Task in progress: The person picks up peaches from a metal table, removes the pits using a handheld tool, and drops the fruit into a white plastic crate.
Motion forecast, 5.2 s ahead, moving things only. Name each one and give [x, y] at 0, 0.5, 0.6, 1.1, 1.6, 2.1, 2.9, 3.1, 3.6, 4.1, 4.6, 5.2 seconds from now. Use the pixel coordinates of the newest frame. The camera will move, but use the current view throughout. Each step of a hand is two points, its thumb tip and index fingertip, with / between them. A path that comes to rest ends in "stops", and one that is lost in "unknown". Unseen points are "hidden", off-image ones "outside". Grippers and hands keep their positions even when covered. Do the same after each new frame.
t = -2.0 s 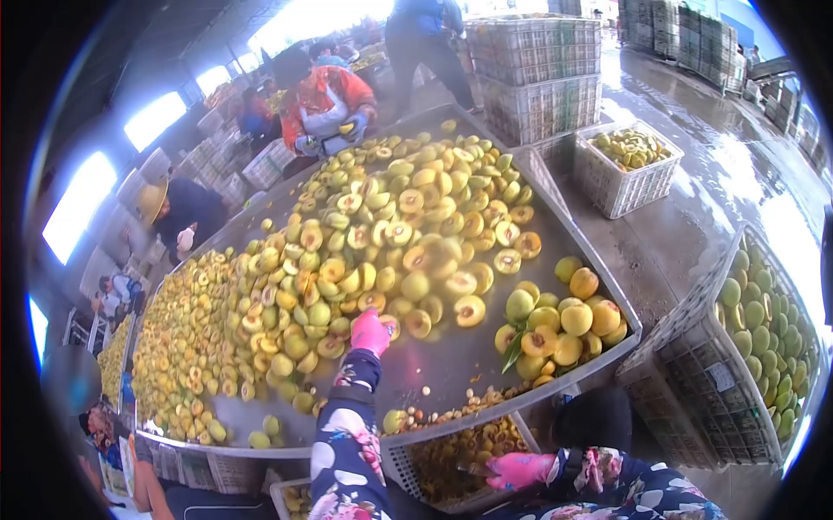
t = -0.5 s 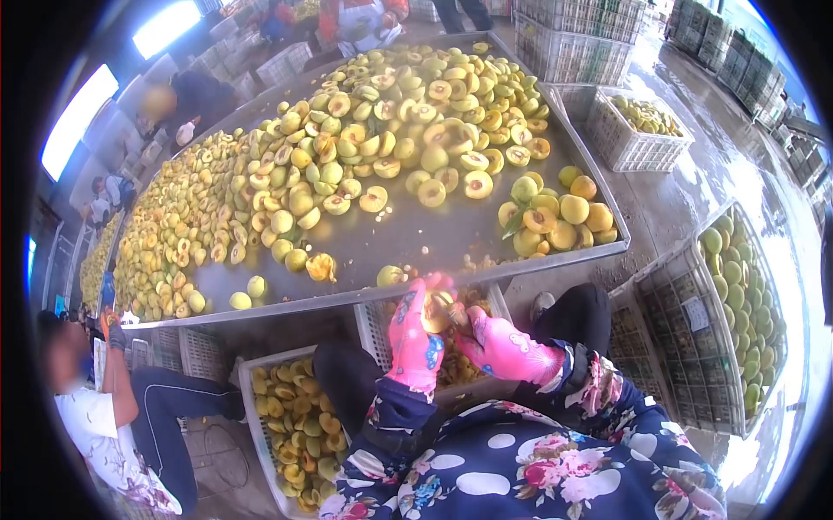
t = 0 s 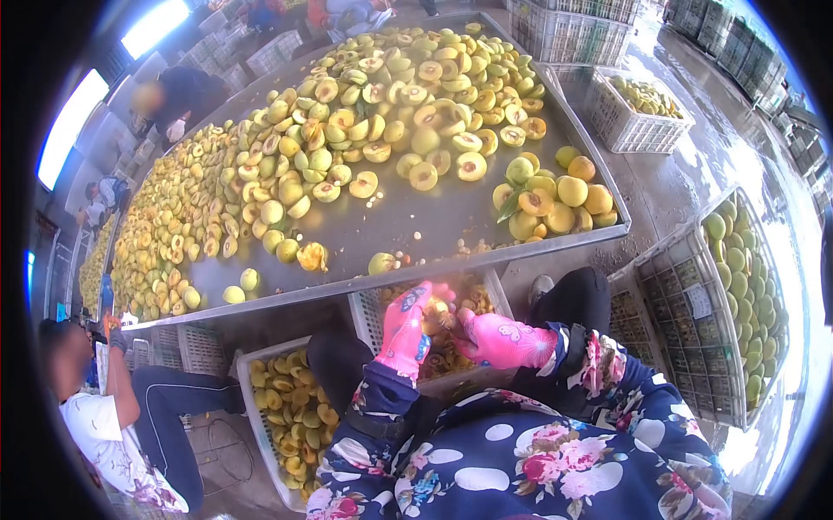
wooden-handled pitting tool: [452, 324] [448, 350] [446, 357] [448, 348] [451, 334] [437, 288] [453, 305] [451, 315] [438, 329] [453, 352] [467, 325] [468, 294]
yellow peach half: [435, 313] [418, 319] [359, 332] hidden hidden hidden hidden hidden hidden hidden hidden hidden
yellow peach half: [364, 185] [364, 185] [364, 185] [364, 185] [374, 206] [405, 282] [434, 294] [437, 296] [433, 312] [291, 409] hidden hidden
yellow peach half: [423, 175] [423, 175] [423, 175] [423, 175] [423, 175] [423, 175] [423, 175] [423, 175] [423, 175] [423, 175] [424, 176] [410, 243]
left hand: [424, 286]/[440, 288] [388, 297]/[406, 292] [335, 312]/[352, 304] [297, 282]/[288, 273] [382, 188]/[373, 177] [378, 253]/[405, 245] [412, 268]/[429, 263] [420, 271]/[434, 269] [406, 288]/[427, 281] [287, 387]/[282, 381] [421, 173]/[413, 155] [395, 216]/[420, 212]
right hand: [461, 346]/[465, 332] [458, 373]/[463, 379] [461, 381]/[462, 382] [462, 362]/[468, 356] [462, 348]/[470, 344] [446, 314]/[453, 303] [458, 331]/[463, 315] [459, 339]/[461, 321] [447, 345]/[453, 361] [470, 368]/[476, 361] [479, 341]/[485, 337] [479, 317]/[485, 313]

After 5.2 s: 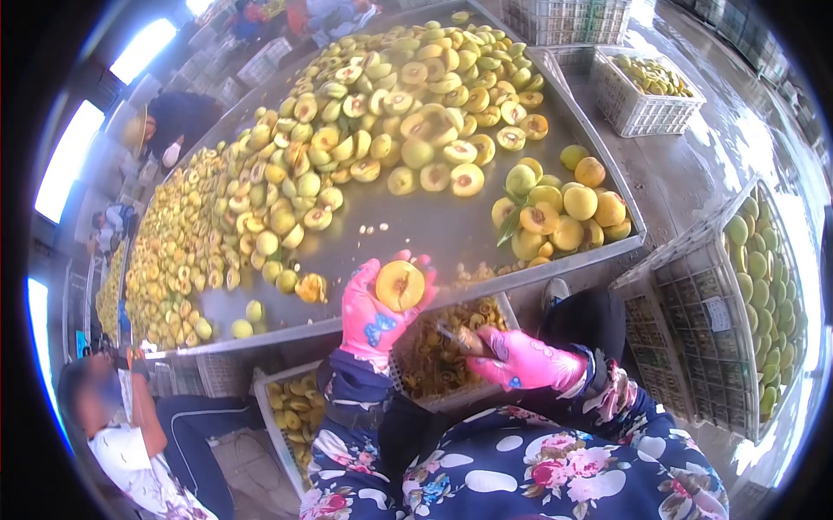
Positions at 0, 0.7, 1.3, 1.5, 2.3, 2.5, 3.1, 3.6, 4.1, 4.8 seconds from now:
wooden-handled pitting tool: [463, 339] [452, 360] [442, 375] [433, 377] [460, 365] [469, 355] [473, 348] [460, 327] [457, 333] [440, 366]
yellow peach half: [400, 285] [429, 353] [424, 347] [432, 350] hidden hidden hidden hidden hidden hidden
yellow peach half: [467, 179] [467, 179] [467, 179] [467, 179] [467, 179] [467, 179] [445, 203] [431, 314] [440, 328] [430, 337]
left hand: [379, 261]/[406, 252] [406, 334]/[428, 323] [400, 338]/[418, 322] [402, 338]/[425, 325] [329, 284]/[324, 270] [434, 186]/[421, 174] [435, 188]/[445, 183] [406, 293]/[432, 278] [414, 305]/[441, 296] [403, 321]/[426, 309]
right hand: [475, 366]/[482, 358] [462, 387]/[469, 373] [446, 394]/[462, 401] [448, 396]/[461, 406] [472, 383]/[482, 380] [480, 373]/[488, 371] [487, 368]/[490, 365] [464, 356]/[471, 336] [469, 366]/[466, 334] [450, 389]/[452, 400]

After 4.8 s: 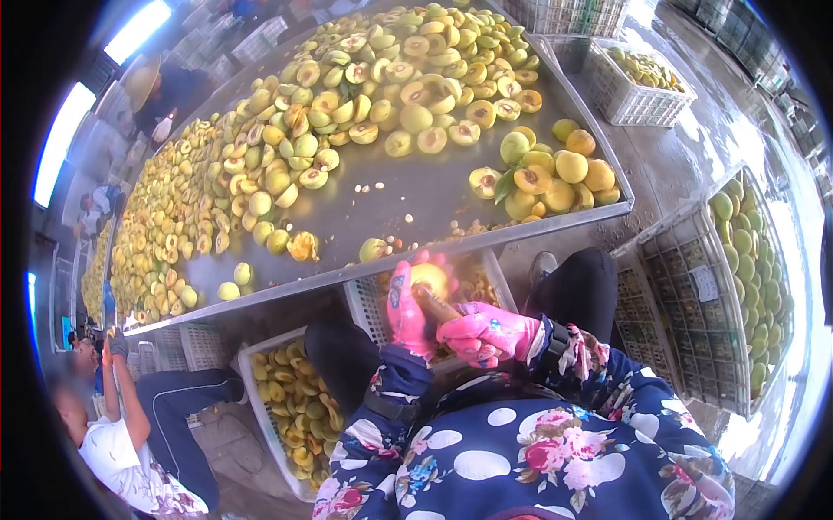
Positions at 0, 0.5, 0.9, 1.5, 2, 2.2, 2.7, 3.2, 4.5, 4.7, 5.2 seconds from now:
wooden-handled pitting tool: [439, 307] [428, 331] [461, 308] [528, 271] [487, 283] [471, 290] [463, 296] [457, 317] [485, 314] [558, 281] [558, 274]
yellow peach half: [427, 282] [286, 366] hidden hidden hidden hidden hidden hidden hidden hidden hidden
yellow peach half: [485, 183] [485, 183] [485, 183] [494, 177] [436, 256] [438, 277] [444, 285] [444, 290] hidden hidden hidden
yellow peach half: [523, 138] [523, 138] [523, 138] [523, 138] [523, 138] [523, 138] [523, 138] [523, 138] [523, 138] [523, 138] [483, 157]
greenish peach half: [514, 147] [514, 147] [514, 147] [514, 147] [514, 147] [514, 147] [514, 147] [514, 147] [514, 147] [514, 147] [474, 176]
left hand: [401, 264]/[424, 255] [277, 357]/[277, 344] [290, 319]/[288, 312] [500, 179]/[485, 172] [411, 230]/[440, 226] [411, 251]/[436, 243] [418, 264]/[444, 257] [427, 269]/[443, 273] [328, 240]/[326, 221] [457, 146]/[457, 129] [499, 162]/[491, 149]
right hand: [448, 330]/[451, 344] [443, 359]/[443, 356] [473, 329]/[480, 321] [529, 289]/[523, 289] [494, 310]/[500, 297] [478, 318]/[487, 303] [467, 326]/[475, 312] [463, 340]/[472, 333] [499, 332]/[501, 332] [558, 303]/[547, 307] [565, 293]/[549, 296]

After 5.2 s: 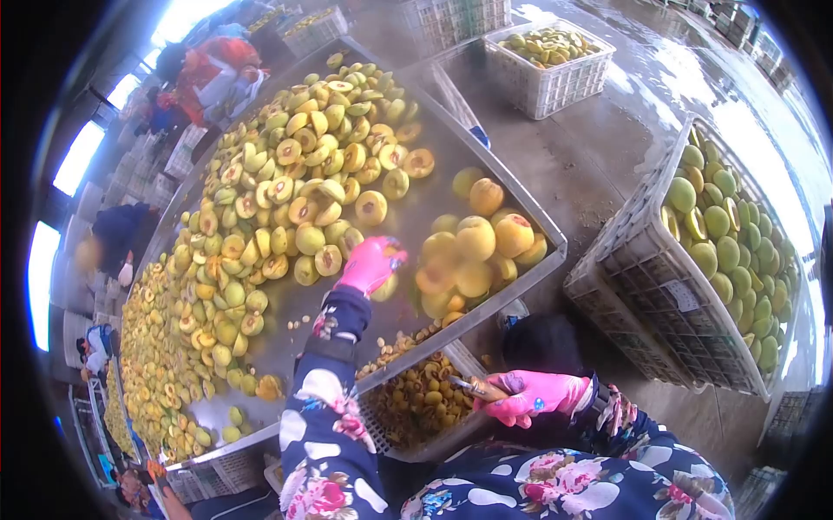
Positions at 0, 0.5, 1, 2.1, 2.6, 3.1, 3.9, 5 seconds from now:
wooden-handled pitting tool: [482, 387] [440, 400] [378, 443] [399, 450] [384, 469] [419, 459] [427, 433] [382, 445]
yellow peach half: [387, 257] [326, 382] [350, 437] [377, 447] [374, 441] [312, 507] hidden hidden
greenish peach half: [383, 285] [346, 370] [337, 379] [337, 379] [337, 379] [337, 379] [331, 358] [347, 453]
left hand: [403, 257]/[393, 242] [306, 374]/[322, 360] [318, 428]/[340, 405] [359, 427]/[382, 425] [342, 431]/[366, 418] [293, 498]/[298, 493] [335, 361]/[338, 336] [321, 437]/[348, 416]
right hand: [489, 410]/[479, 410] [449, 430]/[445, 419] [393, 467]/[393, 451] [413, 468]/[421, 456] [402, 486]/[427, 488] [433, 472]/[440, 458] [440, 453]/[448, 447] [396, 469]/[400, 450]

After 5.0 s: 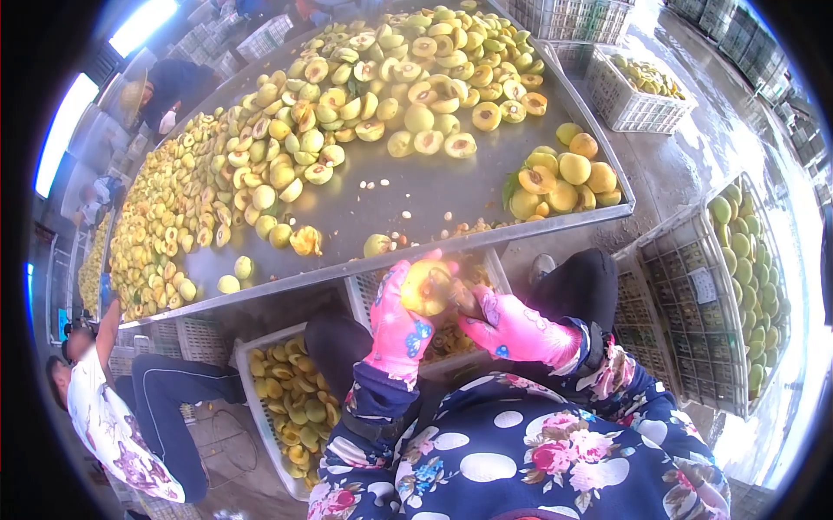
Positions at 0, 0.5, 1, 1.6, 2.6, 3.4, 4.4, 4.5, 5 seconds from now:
wooden-handled pitting tool: [458, 295] [458, 315] [448, 323] [461, 341] [485, 299] [474, 293] [465, 320] [465, 325] [444, 355]
greenish peach half: [426, 287] [436, 301] [433, 296] [308, 362] hidden hidden hidden hidden hidden
yellow peach half: [459, 146] [459, 146] [459, 146] [459, 146] [477, 152] [442, 276] [451, 298] [452, 303] [435, 323]
left hand: [397, 266]/[434, 255] [421, 272]/[445, 277] [416, 277]/[428, 274] [312, 353]/[306, 343] [481, 147]/[475, 140] [420, 252]/[449, 235] [444, 283]/[452, 278] [447, 286]/[452, 281] [403, 307]/[418, 299]
right hand: [465, 326]/[472, 309] [467, 339]/[473, 327] [456, 347]/[478, 360] [477, 361]/[484, 361] [499, 320]/[496, 324] [479, 318]/[476, 316] [476, 343]/[479, 335] [473, 350]/[481, 350] [459, 374]/[457, 383]

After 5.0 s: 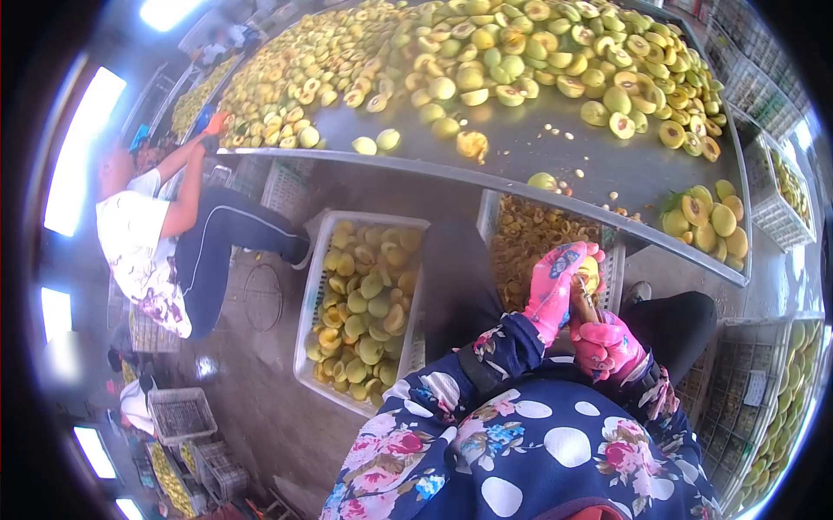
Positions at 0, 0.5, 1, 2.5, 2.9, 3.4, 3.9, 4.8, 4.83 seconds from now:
wooden-handled pitting tool: [584, 305] [571, 298] [621, 259] [595, 250] [581, 263] [583, 272] [575, 278] [585, 272] [584, 270]
yellow peach half: [510, 95] [510, 95] [510, 95] [589, 230] [592, 235] [584, 247] [577, 256] [585, 249] [583, 248]
left hand: [573, 243]/[584, 245] [336, 324]/[326, 323] [469, 92]/[468, 97] [587, 197]/[594, 199] [593, 211]/[592, 209] [588, 227]/[590, 226] [581, 237]/[582, 237] [586, 225]/[589, 222] [585, 225]/[588, 221]
right hand: [589, 330]/[579, 339] [575, 324]/[572, 328] [622, 282]/[617, 288] [592, 279]/[596, 264] [580, 290]/[585, 275] [580, 294]/[583, 299] [576, 301]/[577, 297] [580, 294]/[594, 315] [580, 293]/[593, 313]

